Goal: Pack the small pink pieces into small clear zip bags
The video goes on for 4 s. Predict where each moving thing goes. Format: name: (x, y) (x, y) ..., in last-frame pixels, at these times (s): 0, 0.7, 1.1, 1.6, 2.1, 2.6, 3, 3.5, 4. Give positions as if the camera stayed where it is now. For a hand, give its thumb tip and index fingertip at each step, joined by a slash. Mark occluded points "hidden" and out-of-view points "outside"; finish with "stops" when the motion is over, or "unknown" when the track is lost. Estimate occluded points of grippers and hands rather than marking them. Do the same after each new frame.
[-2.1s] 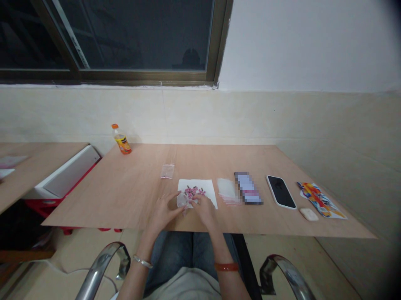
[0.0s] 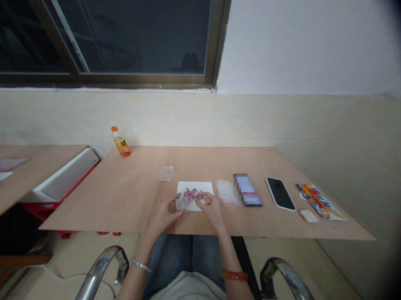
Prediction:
small clear zip bag: (182, 203) (181, 203) (189, 207) (190, 208) (190, 210) (190, 206) (189, 207) (182, 201) (165, 177)
left hand: (184, 210)/(181, 195) (185, 202)/(179, 196) (180, 198)/(180, 200) (184, 198)/(184, 199) (188, 201)/(189, 202) (186, 198)/(186, 198) (186, 198)/(187, 198) (176, 191)/(176, 192) (162, 176)/(162, 177)
right hand: (195, 199)/(196, 198) (184, 208)/(184, 195) (196, 196)/(191, 197) (197, 196)/(195, 198) (193, 198)/(191, 199) (195, 196)/(192, 196) (191, 197)/(188, 195) (191, 192)/(182, 193) (171, 174)/(170, 181)

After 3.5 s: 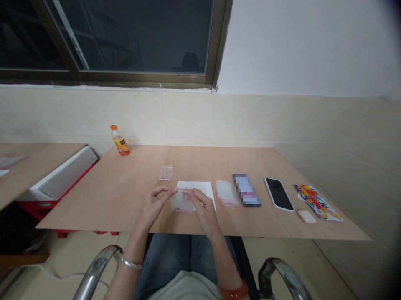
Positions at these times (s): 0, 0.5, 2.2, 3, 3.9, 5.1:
small clear zip bag: (183, 201) (164, 176) (165, 172) stops
small clear zip bag: (226, 193) (226, 193) (226, 193) (228, 191) (209, 197) (199, 209)
left hand: (175, 191)/(175, 191) (162, 176)/(161, 176) (158, 180)/(155, 180) (189, 188)/(188, 188) (207, 212)/(212, 185) (201, 220)/(203, 198)
right hand: (191, 191)/(181, 193) (171, 173)/(170, 181) (172, 181)/(169, 179) (239, 203)/(237, 197) (212, 197)/(215, 191) (200, 215)/(196, 203)

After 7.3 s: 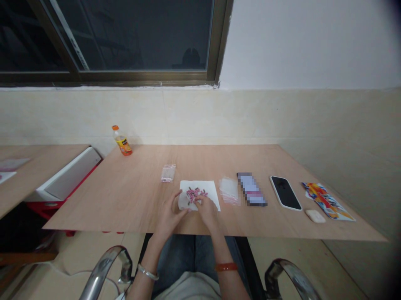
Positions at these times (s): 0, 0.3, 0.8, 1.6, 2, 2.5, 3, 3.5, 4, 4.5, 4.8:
right hand: (196, 201)/(194, 199) (198, 192)/(197, 192) (196, 197)/(194, 196) (196, 197)/(195, 197) (193, 193)/(191, 192) (197, 201)/(196, 197) (199, 193)/(198, 194) (195, 194)/(192, 193) (201, 200)/(200, 199) (201, 200)/(201, 199) (203, 197)/(203, 196)

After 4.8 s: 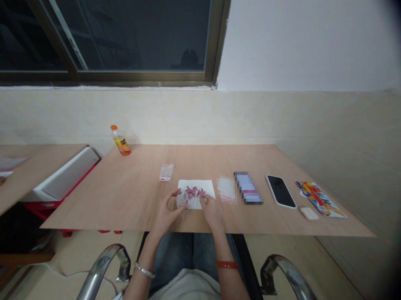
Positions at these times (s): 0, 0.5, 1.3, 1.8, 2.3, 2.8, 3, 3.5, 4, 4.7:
small clear zip bag: (182, 200) (183, 202) (182, 201) (183, 202) (182, 200) (180, 199) (180, 198) (182, 201) (183, 200) (197, 199)
left hand: (186, 205)/(181, 191) (189, 208)/(186, 193) (189, 207)/(184, 192) (189, 207)/(184, 192) (186, 205)/(181, 190) (184, 204)/(178, 189) (184, 203)/(178, 189) (189, 206)/(183, 190) (192, 200)/(182, 185) (190, 193)/(190, 191)
right hand: (201, 196)/(201, 195) (190, 196)/(189, 194) (201, 198)/(200, 196) (198, 191)/(197, 191) (190, 197)/(190, 195) (187, 204)/(186, 199) (188, 202)/(189, 199) (189, 197)/(187, 191) (191, 206)/(188, 191) (203, 191)/(201, 192)

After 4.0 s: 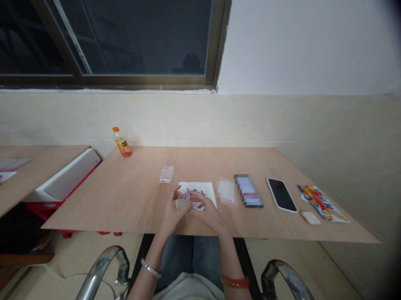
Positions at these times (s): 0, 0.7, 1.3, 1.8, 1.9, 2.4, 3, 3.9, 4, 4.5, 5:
small clear zip bag: (183, 202) (196, 201) (198, 201) (195, 201) (195, 201) (178, 193) (164, 175) stops
left hand: (192, 202)/(182, 187) (190, 195)/(189, 193) (193, 192)/(193, 193) (194, 193)/(195, 194) (194, 193)/(195, 194) (176, 185)/(177, 187) (162, 170)/(161, 171) (175, 169)/(175, 164) (187, 174)/(188, 170) (222, 191)/(225, 186) (210, 195)/(212, 184)
right hand: (190, 208)/(188, 193) (203, 194)/(201, 195) (204, 192)/(201, 193) (198, 192)/(196, 194) (197, 192)/(195, 194) (184, 185)/(180, 188) (168, 164)/(169, 162) (204, 176)/(200, 173) (221, 184)/(216, 178) (230, 199)/(229, 190) (224, 193)/(219, 190)

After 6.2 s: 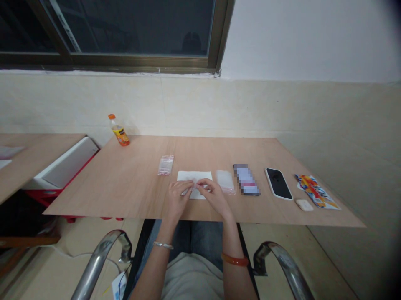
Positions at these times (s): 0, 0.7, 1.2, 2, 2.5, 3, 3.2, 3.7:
small clear zip bag: (194, 187) (194, 194) (185, 186) (185, 189) (182, 186) stops
left hand: (193, 187)/(196, 185) (197, 202)/(199, 183) (194, 192)/(186, 176) (195, 196)/(187, 183) (190, 192)/(183, 178) stops
right hand: (198, 185)/(196, 185) (199, 196)/(193, 190) (203, 186)/(203, 187) (201, 181)/(200, 181) (198, 184)/(195, 183) (196, 187)/(195, 186) (198, 182)/(196, 182) (197, 183)/(195, 181)

